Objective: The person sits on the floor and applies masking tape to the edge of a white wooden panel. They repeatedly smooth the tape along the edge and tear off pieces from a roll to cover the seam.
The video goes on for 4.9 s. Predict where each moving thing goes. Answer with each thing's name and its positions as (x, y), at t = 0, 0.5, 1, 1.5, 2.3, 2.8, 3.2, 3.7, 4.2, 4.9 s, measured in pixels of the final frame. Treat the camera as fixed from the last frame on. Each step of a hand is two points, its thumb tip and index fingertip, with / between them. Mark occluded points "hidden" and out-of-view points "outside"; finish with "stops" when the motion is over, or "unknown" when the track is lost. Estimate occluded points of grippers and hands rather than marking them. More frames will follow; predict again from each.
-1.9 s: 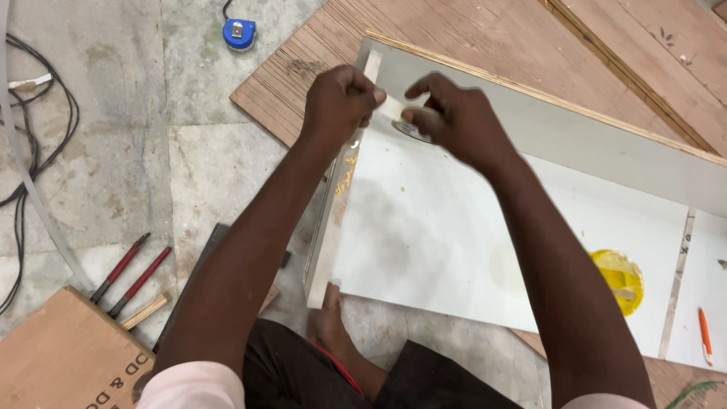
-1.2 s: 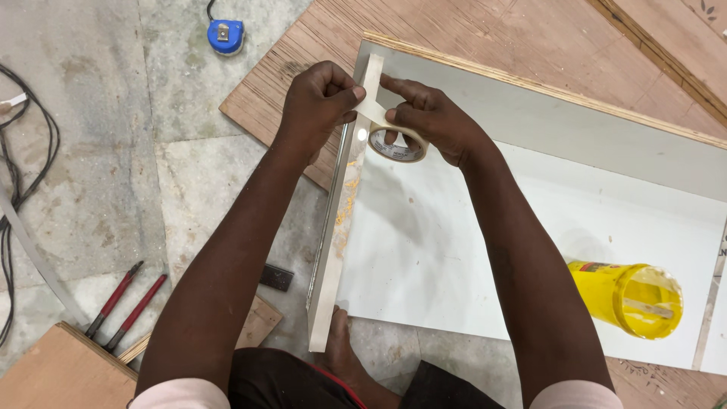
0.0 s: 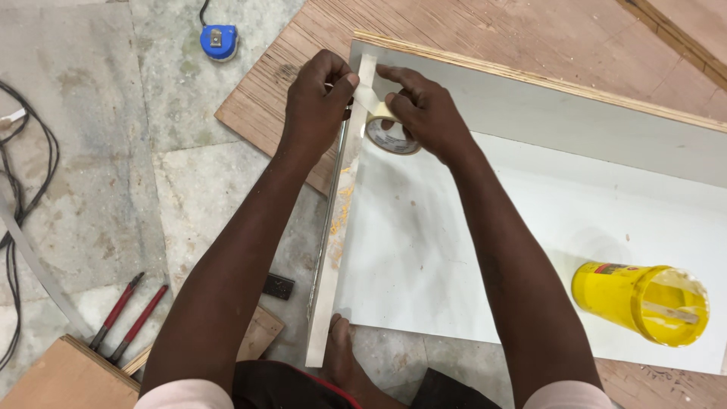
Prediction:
roll of masking tape: (392, 130) (383, 134) (384, 131) (387, 128) (406, 78) (404, 78) (404, 77) (404, 77) (402, 74) (394, 81)
left hand: (356, 77)/(350, 80) (356, 81)/(347, 84) (364, 86)/(352, 85) (357, 78)/(347, 82) (348, 40)/(347, 55) (350, 41)/(350, 57) (350, 41)/(349, 56) (350, 42)/(351, 57) stops
right hand: (390, 100)/(383, 68) (383, 104)/(376, 64) (383, 105)/(377, 61) (387, 100)/(383, 60) (394, 62)/(400, 58) (396, 66)/(400, 64) (397, 65)/(401, 63) (396, 65)/(402, 63) (389, 82)/(385, 63) (398, 96)/(376, 65)

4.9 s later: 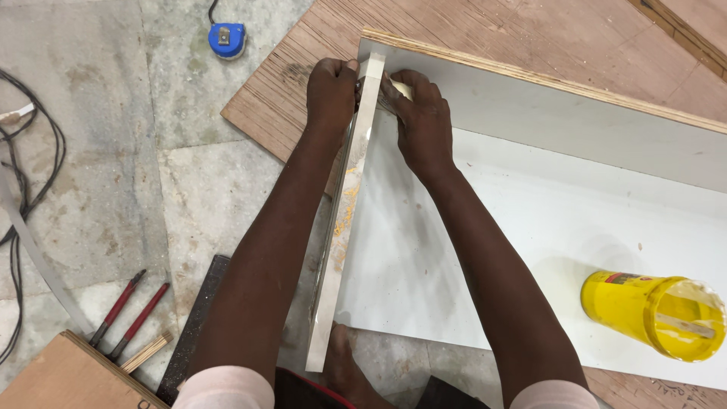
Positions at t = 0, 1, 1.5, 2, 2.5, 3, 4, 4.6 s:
roll of masking tape: (398, 94) (396, 93) (389, 101) (384, 120) (382, 131) (373, 140) (373, 104) (363, 120)
left hand: (354, 60)/(359, 74) (367, 75)/(360, 75) (370, 79)/(349, 74) (353, 76)/(325, 62) (348, 75)/(333, 72) (344, 75)/(326, 71) (349, 87)/(350, 64) (337, 84)/(335, 70)
right hand: (401, 109)/(380, 79) (394, 111)/(378, 91) (380, 114)/(369, 102) (372, 110)/(359, 94) (368, 91)/(367, 98) (363, 102)/(361, 111) (356, 116)/(386, 80) (354, 137)/(377, 101)

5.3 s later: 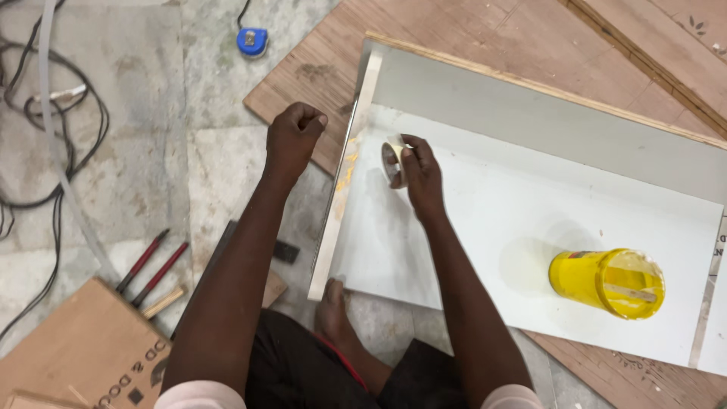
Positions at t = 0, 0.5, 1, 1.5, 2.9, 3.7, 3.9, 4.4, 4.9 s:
roll of masking tape: (394, 164) (385, 246) (343, 377) (351, 379) (399, 318) (403, 310) (409, 304) (425, 299) (423, 296)
left hand: (325, 117)/(325, 119) (332, 190)/(326, 188) (332, 379)/(316, 345) (324, 368)/(318, 368) (332, 200)/(319, 198) (341, 208)/(319, 202) (346, 207)/(330, 199) (386, 209)/(381, 181) (352, 115)/(366, 106)
right hand: (405, 149)/(399, 138) (388, 247)/(385, 224) (347, 391)/(345, 341) (358, 398)/(353, 355) (396, 321)/(393, 299) (404, 311)/(401, 289) (414, 304)/(411, 282) (437, 300)/(433, 279) (433, 298)/(429, 278)

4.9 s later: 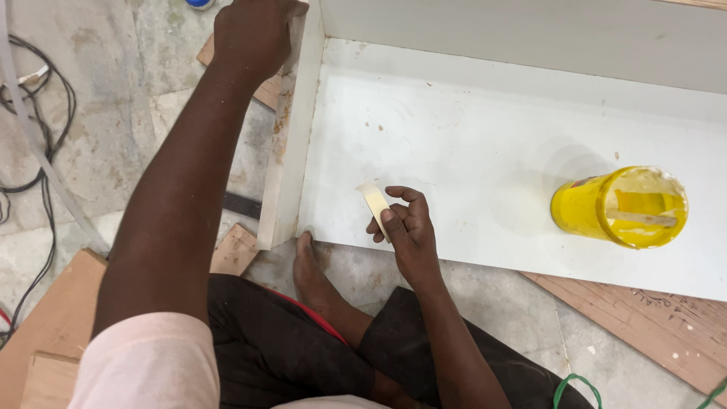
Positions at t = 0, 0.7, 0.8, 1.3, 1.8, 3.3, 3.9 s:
roll of masking tape: (378, 210) (383, 210) (383, 207) (386, 209) (357, 98) (339, 53) (297, 29)
left hand: (285, 24)/(300, 11) (289, 3)/(303, 1) (290, 4)/outside (294, 20)/(298, 13) (314, 50)/(311, 65) outside/(281, 1) (280, 20)/outside
right hand: (385, 209)/(389, 193) (391, 205)/(395, 191) (391, 204)/(395, 191) (392, 205)/(397, 190) (365, 88)/(370, 74) (319, 19)/(326, 22) outside

